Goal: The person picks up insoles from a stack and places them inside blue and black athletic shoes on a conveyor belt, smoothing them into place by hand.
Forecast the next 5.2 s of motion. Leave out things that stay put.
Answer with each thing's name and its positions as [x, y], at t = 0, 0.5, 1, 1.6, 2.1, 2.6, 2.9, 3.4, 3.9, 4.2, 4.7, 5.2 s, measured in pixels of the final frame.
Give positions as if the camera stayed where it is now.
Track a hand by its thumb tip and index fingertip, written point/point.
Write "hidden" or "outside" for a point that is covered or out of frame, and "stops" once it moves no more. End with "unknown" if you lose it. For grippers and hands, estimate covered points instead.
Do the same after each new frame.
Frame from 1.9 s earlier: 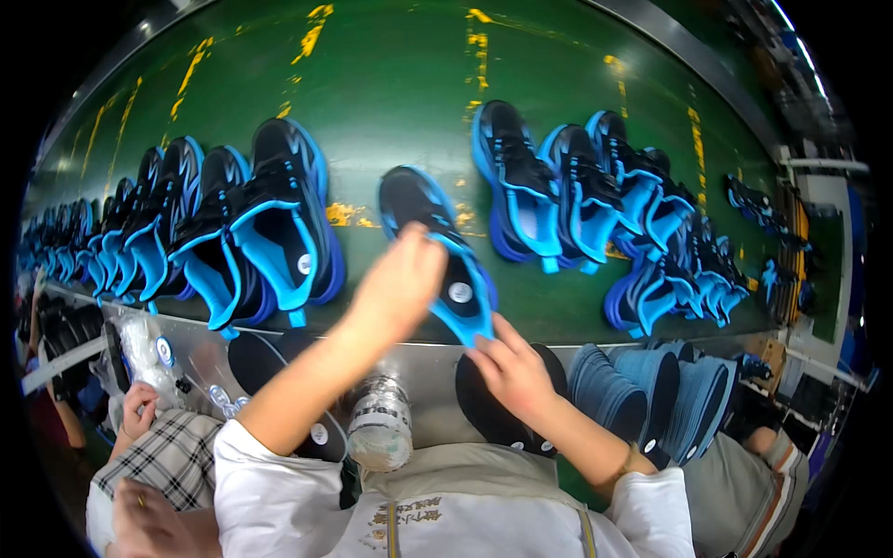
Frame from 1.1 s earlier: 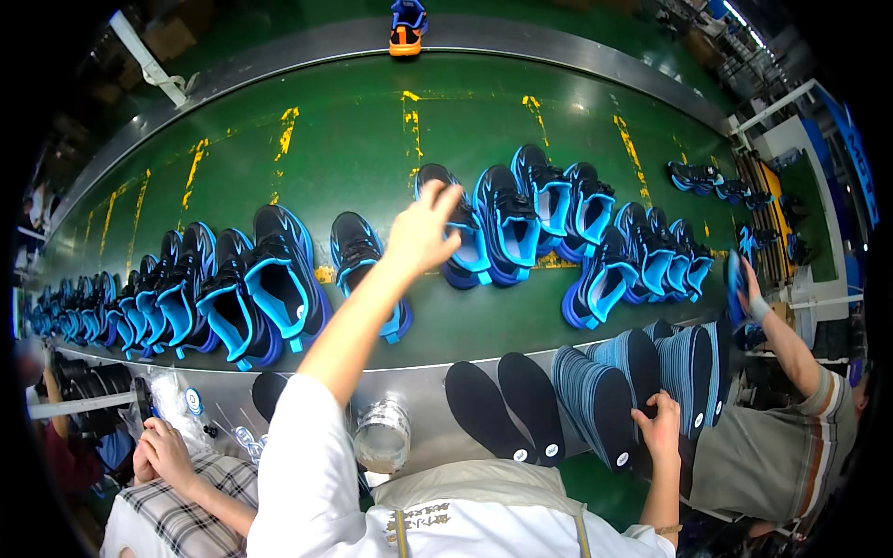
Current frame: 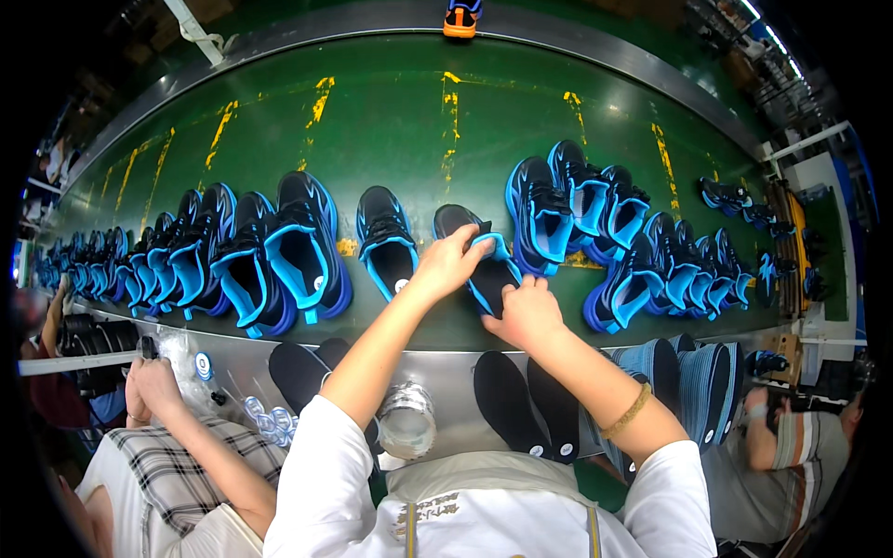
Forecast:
blue and black athletic shoe: [477, 262] [473, 262] [484, 256] [495, 274] [495, 273] [451, 252] [446, 240] stops
blue and black athletic shoe: [539, 216] [539, 216] [539, 216] [539, 216] [539, 216] [539, 216] [539, 216] [539, 216] [539, 216] [536, 223] [544, 286] [547, 284]
blue and black athletic shoe: [578, 191] [578, 191] [578, 191] [578, 191] [578, 191] [578, 191] [578, 191] [578, 191] [603, 246] [595, 245] stops
blue and black athletic shoe: [618, 212] [618, 212] [618, 212] [618, 212] [618, 212] [618, 212] [618, 212] [620, 210] [636, 243] stops
blue and black athletic shoe: [624, 290] [624, 290] [624, 290] [624, 290] [624, 290] [624, 290] [630, 278] [665, 248] stops
black insole with blue underside: [493, 283] [482, 280] [490, 279] [501, 288] [513, 296] [459, 258] stops
black insole with blue underside: hidden hidden hidden hidden hidden hidden hidden hidden hidden [664, 408] [653, 355] [681, 380]
left hand: [485, 242]/[473, 233] [473, 239]/[466, 251] [477, 242]/[471, 245] [493, 250]/[493, 233] [491, 281]/[488, 264] [435, 222]/[431, 215] [442, 337]/[430, 345] [478, 419]/[482, 409] [526, 287]/[538, 260] [546, 205]/[533, 174] [537, 246]/[522, 259] [541, 264]/[534, 248]
right hand: [502, 303]/[509, 293] [489, 296]/[491, 290] [499, 300]/[502, 297] [522, 297]/[515, 282] [530, 348]/[533, 342] [572, 322]/[583, 305] [599, 312]/[605, 293] [592, 253]/[599, 222] [614, 297]/[626, 277] [653, 421]/[671, 402] [655, 386]/[664, 368] [667, 408]/[686, 389]

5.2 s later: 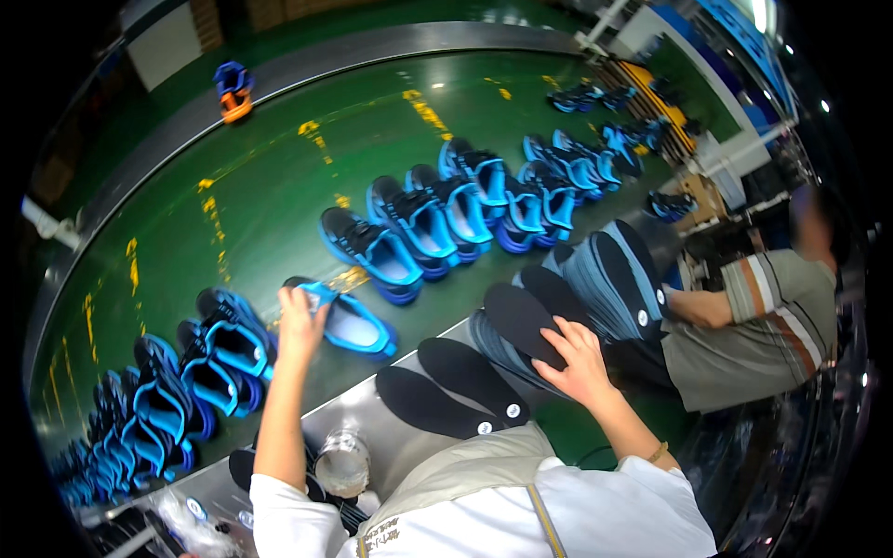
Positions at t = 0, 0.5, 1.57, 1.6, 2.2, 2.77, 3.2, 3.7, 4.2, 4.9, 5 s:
blue and black athletic shoe: [342, 318] [336, 318] [339, 317] [339, 317] [335, 318] [344, 317] [348, 316] [351, 321] [288, 316] stops
blue and black athletic shoe: [371, 255] [371, 255] [371, 255] [371, 255] [371, 255] [371, 255] [371, 255] [371, 255] [371, 255] [387, 283] [386, 281]
black insole with blue underside: [530, 328] [539, 310] [539, 310] [539, 310] [539, 310] [539, 310] [539, 310] [539, 310] [539, 310] hidden hidden
black insole with blue underside: [618, 279] [620, 270] [347, 327] [346, 326] [348, 324] [363, 324] [367, 326] [366, 328] [335, 326] [294, 323] [294, 323]
black insole with blue underside: hidden hidden hidden hidden hidden hidden hidden [617, 250] [644, 263] [517, 278] [452, 300]
left hand: [325, 305]/[307, 297] [304, 306]/[303, 297] [323, 299]/[306, 298] [325, 298]/[307, 297] [315, 301]/[308, 309] [337, 307]/[331, 304] [352, 308]/[321, 294] [337, 319]/[322, 310] [313, 269]/[290, 236] [369, 262]/[354, 276] [363, 261]/[355, 284]
right hand: [540, 362]/[548, 332] [626, 311]/[639, 296] [368, 341]/[368, 326] [373, 338]/[373, 325] [359, 335]/[356, 331] [383, 332]/[377, 324] [387, 359]/[401, 336] [428, 371]/[412, 353] [665, 268]/[662, 244] [512, 271]/[513, 273] [456, 297]/[460, 297]

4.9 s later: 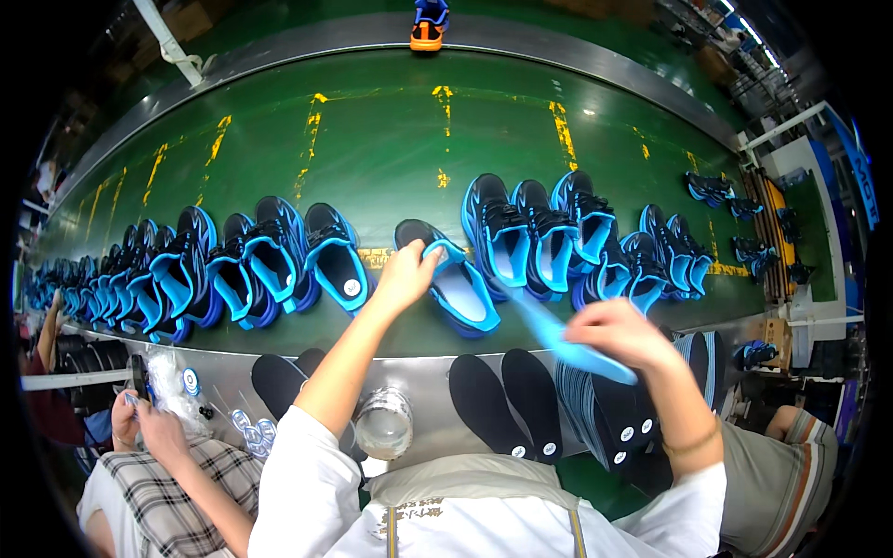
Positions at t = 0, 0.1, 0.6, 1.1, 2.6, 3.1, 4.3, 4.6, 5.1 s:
blue and black athletic shoe: [449, 279] [449, 277] [431, 274] [439, 278] stops
black insole with blue underside: [572, 342] [501, 328] [481, 312] [612, 384] hidden hidden hidden hidden hidden
black insole with blue underside: hidden hidden hidden [722, 371] [452, 286] stops
left hand: [442, 252]/[421, 256] [437, 247]/[418, 264] [421, 249]/[406, 238] [423, 249]/[397, 230] [437, 249]/[424, 267] [435, 251]/[418, 271] [432, 252]/[423, 268] [433, 257]/[427, 259] [458, 291]/[448, 268]
right hand: [572, 337]/[572, 337] [506, 331]/[510, 332] [519, 345]/[525, 337] [721, 389]/[730, 383] [465, 314]/[464, 307] [475, 322]/[479, 314] [475, 317]/[460, 299] [446, 301]/[441, 286] [431, 292]/[429, 285]

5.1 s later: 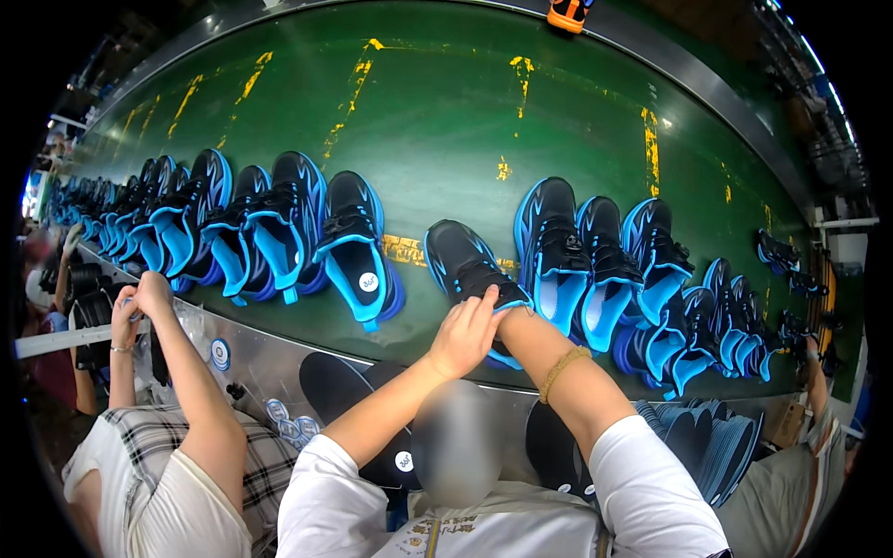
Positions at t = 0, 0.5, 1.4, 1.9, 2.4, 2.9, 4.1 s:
blue and black athletic shoe: [477, 283] [477, 280] [458, 284] [458, 238] [426, 228] [417, 223] [417, 223]
blue and black athletic shoe: [553, 254] [553, 254] [553, 254] [553, 254] [553, 254] [543, 255] [583, 302]
blue and black athletic shoe: [656, 258] [656, 258] [656, 258] [657, 262] [647, 289] [688, 280] [688, 280]
black insole with blue underside: [489, 306] [489, 313] [484, 313] [476, 246] hidden hidden hidden
left hand: [498, 312]/[493, 285] [466, 269]/[454, 252] [459, 300]/[460, 285] [405, 223]/[377, 235] [391, 182]/[384, 195] [555, 209]/[534, 196] [601, 280]/[581, 254]
right hand: [467, 294]/[465, 283] [492, 377]/[513, 357] [490, 359]/[489, 332] [647, 330]/[660, 304] [641, 350]/[652, 344] [627, 452]/[638, 434] [689, 484]/[707, 475]

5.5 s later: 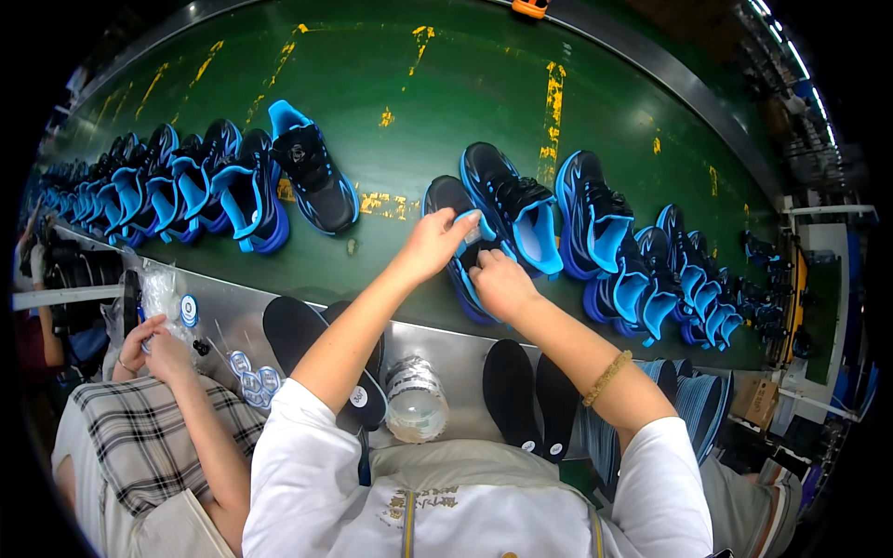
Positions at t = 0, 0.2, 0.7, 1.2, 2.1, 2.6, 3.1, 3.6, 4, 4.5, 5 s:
blue and black athletic shoe: [465, 248] [461, 249] [458, 250] [470, 259] [448, 237] stops
blue and black athletic shoe: [512, 209] [512, 209] [512, 209] [512, 209] [507, 214] [527, 263] [525, 264] [529, 260] [525, 257] [521, 257] [515, 259]
black insole with blue underside: [476, 262] [472, 263] [474, 263] [485, 287] [463, 261] stops
black insole with blue underside: hidden hidden hidden hidden [669, 400] [610, 336] [553, 296] [538, 279] [528, 274] [521, 275] [528, 283]
left hand: [479, 214]/[453, 237] [470, 213]/[450, 235] [471, 225]/[460, 205] [467, 267]/[465, 257] [533, 207]/[501, 183] [546, 227]/[522, 226] [544, 238]/[517, 243] [550, 243]/[526, 247] [543, 239]/[523, 250] [535, 242]/[522, 243] [538, 241]/[527, 216]
right hand: [478, 282]/[480, 281] [479, 282]/[479, 276] [480, 298]/[477, 280] [491, 352]/[494, 333] [659, 431]/[672, 421] [620, 332]/[616, 332] [566, 311]/[565, 309] [550, 318]/[555, 309] [534, 293]/[535, 289] [528, 298]/[527, 286] [546, 324]/[553, 318]

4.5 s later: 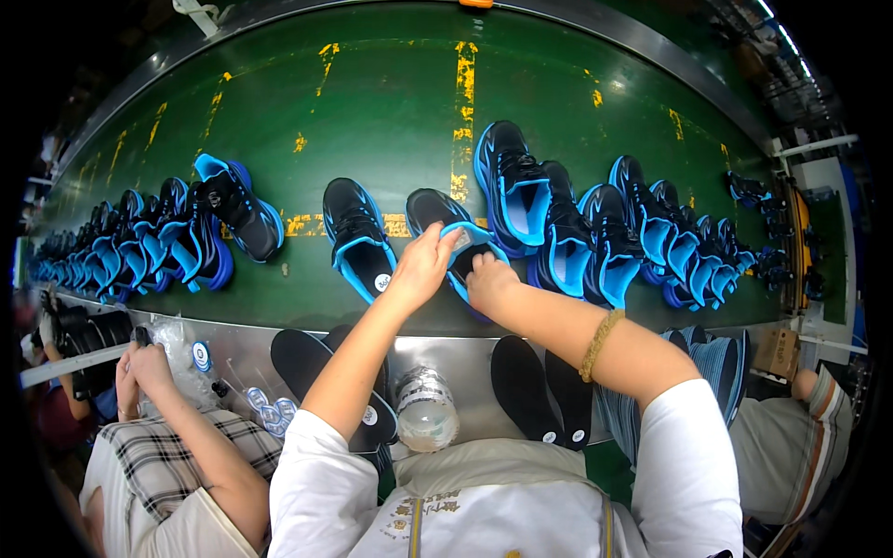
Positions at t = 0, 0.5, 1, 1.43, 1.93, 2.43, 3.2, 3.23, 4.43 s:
blue and black athletic shoe: [455, 248] [450, 251] [463, 266] [444, 248] [453, 248] stops
blue and black athletic shoe: [511, 187] [511, 187] [511, 187] [511, 187] [519, 190] [515, 192] [542, 251] [540, 250] [532, 246]
blue and black athletic shoe: [561, 233] [561, 233] [561, 233] [561, 233] [583, 204] [587, 197] stops
blue and black athletic shoe: [611, 248] [611, 248] [611, 248] [611, 248] [637, 212] stops
black insole with blue underside: [467, 265] [471, 273] [483, 291] [453, 257] [474, 273] stops
black insole with blue underside: hidden hidden hidden [661, 398] [667, 398] [671, 398] [600, 278] [594, 274] [549, 258]
left hand: [455, 233]/[446, 235] [459, 231]/[440, 208] [458, 284]/[458, 270] [413, 223]/[409, 220] [516, 195]/[495, 195] [536, 171]/[519, 144] [551, 226]/[531, 246] stops
right hand: [474, 289]/[475, 275] [489, 315]/[501, 307] [509, 351]/[502, 336] [545, 318]/[573, 278] [589, 251]/[607, 237] [651, 414]/[680, 384] [604, 300]/[607, 295] [600, 298]/[602, 293] [552, 275]/[554, 272]

